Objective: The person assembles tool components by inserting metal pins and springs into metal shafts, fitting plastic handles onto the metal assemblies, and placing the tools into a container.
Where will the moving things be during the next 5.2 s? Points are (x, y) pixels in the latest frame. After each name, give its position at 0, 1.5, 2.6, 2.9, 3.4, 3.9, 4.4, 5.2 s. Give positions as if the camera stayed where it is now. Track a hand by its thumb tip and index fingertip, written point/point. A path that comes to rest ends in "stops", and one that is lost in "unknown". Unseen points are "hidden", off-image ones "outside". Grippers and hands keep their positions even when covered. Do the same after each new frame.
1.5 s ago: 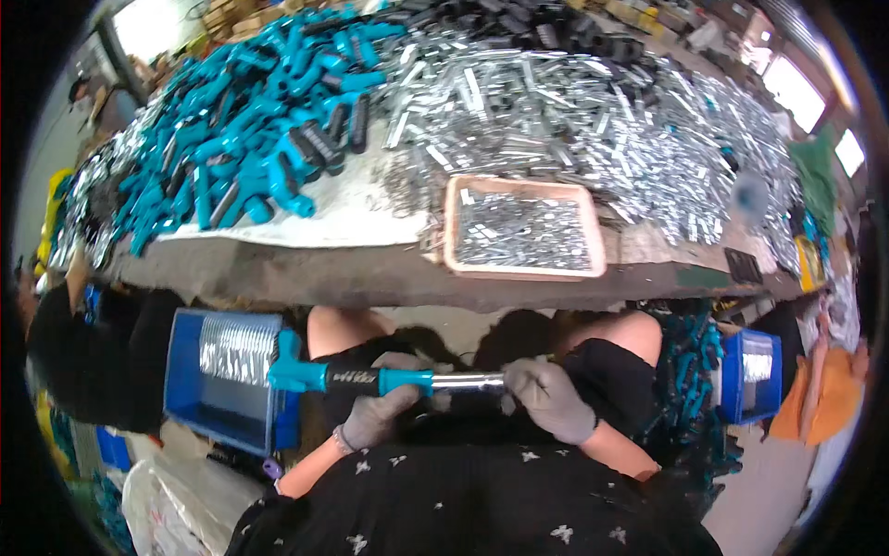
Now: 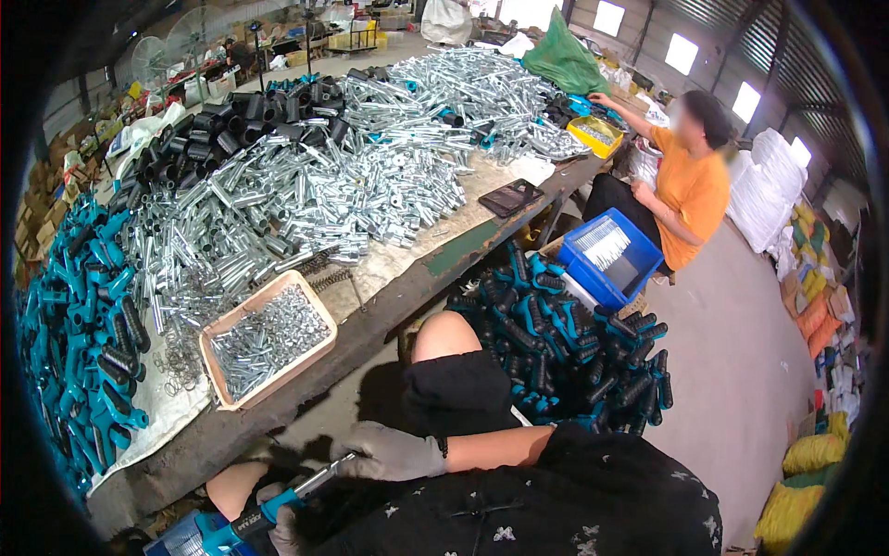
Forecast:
assembled teal and black pistol-grip tool: (261, 517) (369, 418) hidden hidden (387, 438) (678, 343) (654, 288) (604, 298)
left hand: (276, 511)/(283, 487) (304, 431)/(294, 426) (364, 392)/(359, 374) (366, 447)/(362, 422) (348, 458)/(338, 442) (355, 436)/(344, 406) (317, 453)/(314, 430) (338, 441)/(329, 418)
right hand: (342, 471)/(339, 460) (369, 404)/(389, 403) (379, 450)/(383, 444) (368, 455)/(371, 449) (460, 449)/(462, 431) (717, 373)/(728, 333) (673, 295)/(683, 278) (616, 283)/(613, 283)

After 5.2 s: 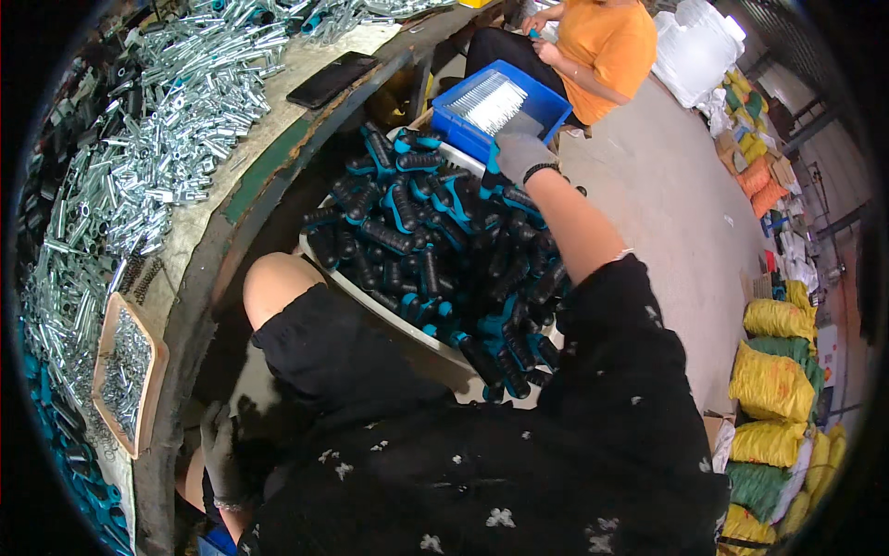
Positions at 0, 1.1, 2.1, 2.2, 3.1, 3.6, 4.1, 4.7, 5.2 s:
slotted metal tube shaft: hidden hidden hidden hidden (151, 486) (233, 481) (211, 478) (242, 505) hidden
short metal plunger: hidden hidden hidden hidden (146, 465) (244, 461) (201, 456) (235, 487) hidden
left hand: (240, 434)/(225, 411) (257, 464)/(249, 448) (54, 387)/(51, 381) (53, 383)/(49, 378) (166, 479)/(115, 464) (234, 490)/(233, 477) (220, 490)/(218, 470) (241, 515)/(215, 479) (240, 555)/(240, 553)
right hand: (505, 148)/(502, 147) (458, 220)/(464, 211) (124, 188)/(125, 182) (122, 188)/(122, 178) (151, 460)/(149, 445) (107, 289)/(117, 261) (135, 350)/(124, 334) (253, 498)/(240, 484) (230, 452)/(218, 444)

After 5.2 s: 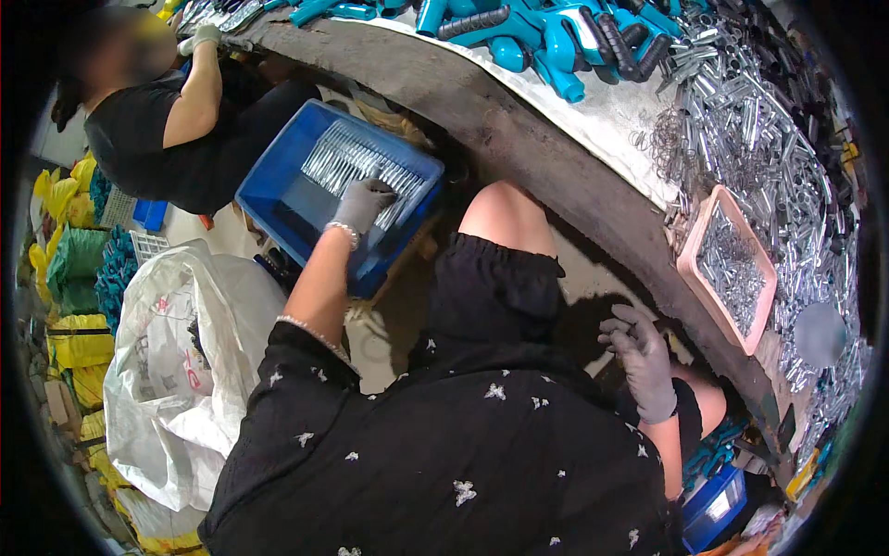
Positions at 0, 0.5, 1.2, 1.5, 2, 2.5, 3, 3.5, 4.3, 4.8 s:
slotted metal tube shaft: hidden hidden (585, 290) (629, 354) (620, 381) (619, 373) (611, 372) (561, 324) (512, 264) (525, 262)
long metal needle pin: hidden hidden (589, 337) (655, 391) (671, 399) (650, 386) (642, 377) (598, 319) (547, 253) (566, 250)
left hand: (394, 196)/(391, 193) (406, 197)/(402, 200) (560, 339)/(564, 329) (614, 369)/(638, 341) (600, 389)/(619, 365) (600, 383)/(607, 360) (592, 379)/(600, 358) (544, 336)/(543, 322) (487, 272)/(496, 265) (501, 270)/(510, 261)
right hand: (615, 337)/(614, 310) (620, 342)/(615, 326) (573, 352)/(579, 322) (659, 396)/(661, 393) (664, 394)/(668, 396) (661, 382)/(651, 384) (659, 375)/(653, 373) (715, 269)/(715, 259) outside outside

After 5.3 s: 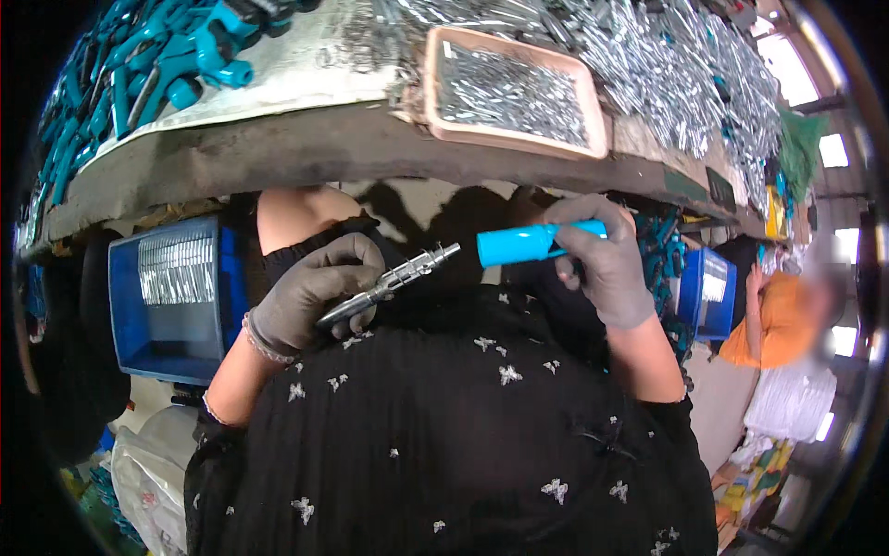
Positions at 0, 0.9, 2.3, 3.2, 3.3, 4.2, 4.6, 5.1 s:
slotted metal tube shaft: (369, 295) (443, 296) (405, 290) (425, 277) (428, 273) (429, 274) (430, 275) (434, 268)
teal plastic sleeve: (535, 243) (508, 273) (456, 224) (476, 190) (479, 184) (485, 179) (463, 194) (463, 172)
left hand: (370, 270)/(376, 279) (485, 262)/(484, 239) (445, 231)/(459, 235) (455, 205)/(463, 172) (465, 205)/(469, 171) (489, 222)/(483, 162) (461, 190)/(465, 193) (454, 154)/(470, 197)
right hand: (555, 236)/(552, 224) (520, 270)/(521, 259) (483, 219)/(498, 209) (552, 123)/(550, 111) (545, 128)/(546, 120) (497, 196)/(508, 189) (572, 132)/(571, 120) (549, 128)/(549, 119)

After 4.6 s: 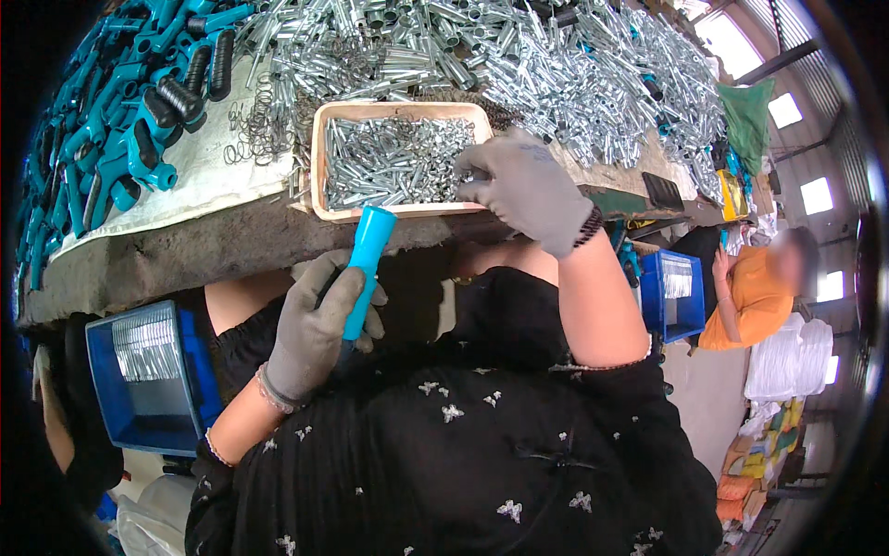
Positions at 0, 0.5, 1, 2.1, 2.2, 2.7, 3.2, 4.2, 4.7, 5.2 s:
slotted metal tube shaft: (344, 352) (339, 350) (344, 344) hidden hidden (332, 271) (359, 404) hidden hidden hidden
teal plastic sleeve: (364, 271) (353, 256) (359, 241) (313, 242) (320, 220) (300, 190) (388, 327) (237, 240) (366, 288) (415, 300)
black ribbed grip sleeve: hidden hidden hidden hidden hidden hidden hidden outside (415, 237) (448, 246)
left hand: (357, 270)/(370, 267) (337, 244)/(369, 275) (307, 222)/(381, 237) (290, 221)/(334, 226) (288, 204)/(339, 203) (273, 181)/(318, 171) (358, 338)/(408, 308) (199, 248)/(264, 254) (353, 291)/(374, 301) (409, 265)/(440, 281)
right hand: (473, 182)/(472, 168) (449, 182)/(450, 172) (457, 197)/(448, 193) (355, 257)/(376, 232) (334, 305)/(331, 236) (321, 301)/(342, 306) (375, 367)/(352, 305) outside (416, 278)/(408, 186) (446, 260)/(460, 192)

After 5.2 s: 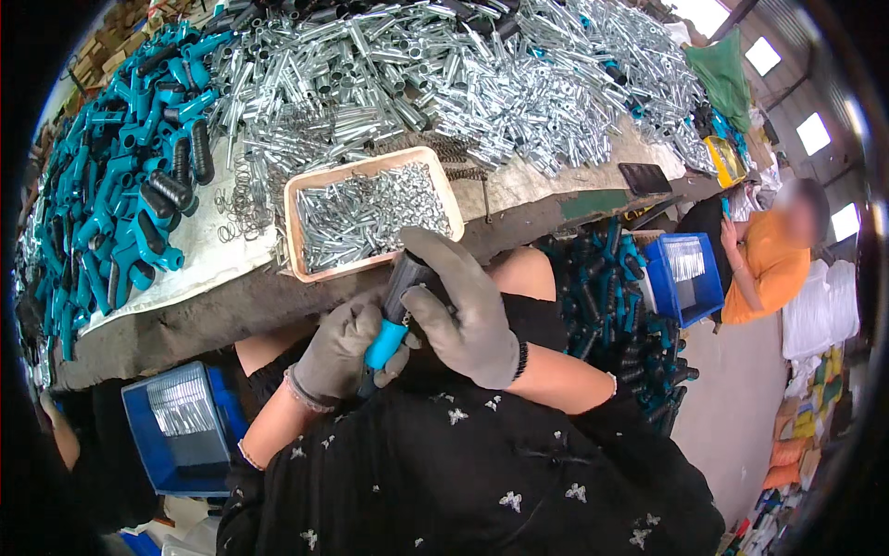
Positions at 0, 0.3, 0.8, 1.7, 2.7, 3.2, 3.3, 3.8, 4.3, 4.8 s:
teal plastic sleeve: (389, 338) (382, 327) (371, 336) (269, 359) (224, 371) (344, 389) (350, 395) (406, 416) (409, 395) (385, 388)
black ribbed grip sleeve: (406, 288) (389, 289) (379, 298) (273, 352) (224, 370) (351, 384) (357, 389) (414, 412) (418, 390) (386, 387)
dark coil spring: hidden hidden (484, 155) hidden (225, 330) (385, 351) (395, 363) hidden hidden hidden
teal pistol handle with black grip: hidden hidden hidden (124, 249) (210, 276) (441, 319) (455, 327) (527, 444) (546, 338) (489, 378)
left hand: (370, 311)/(416, 316) (367, 297)/(406, 301) (363, 304)/(396, 314) (284, 379)/(268, 335) (224, 387)/(221, 358) (364, 414)/(339, 369) (370, 420)/(346, 374) (415, 436)/(415, 407) (413, 417)/(400, 375) (396, 410)/(385, 366)
right hand: (406, 299)/(407, 238) (451, 215)/(441, 190) (486, 156)/(489, 143) (265, 338)/(268, 323) (242, 293)/(205, 224) (470, 333)/(466, 269) (481, 342)/(478, 279) (573, 441)/(530, 393) (519, 379)/(543, 290) (498, 348)/(490, 326)

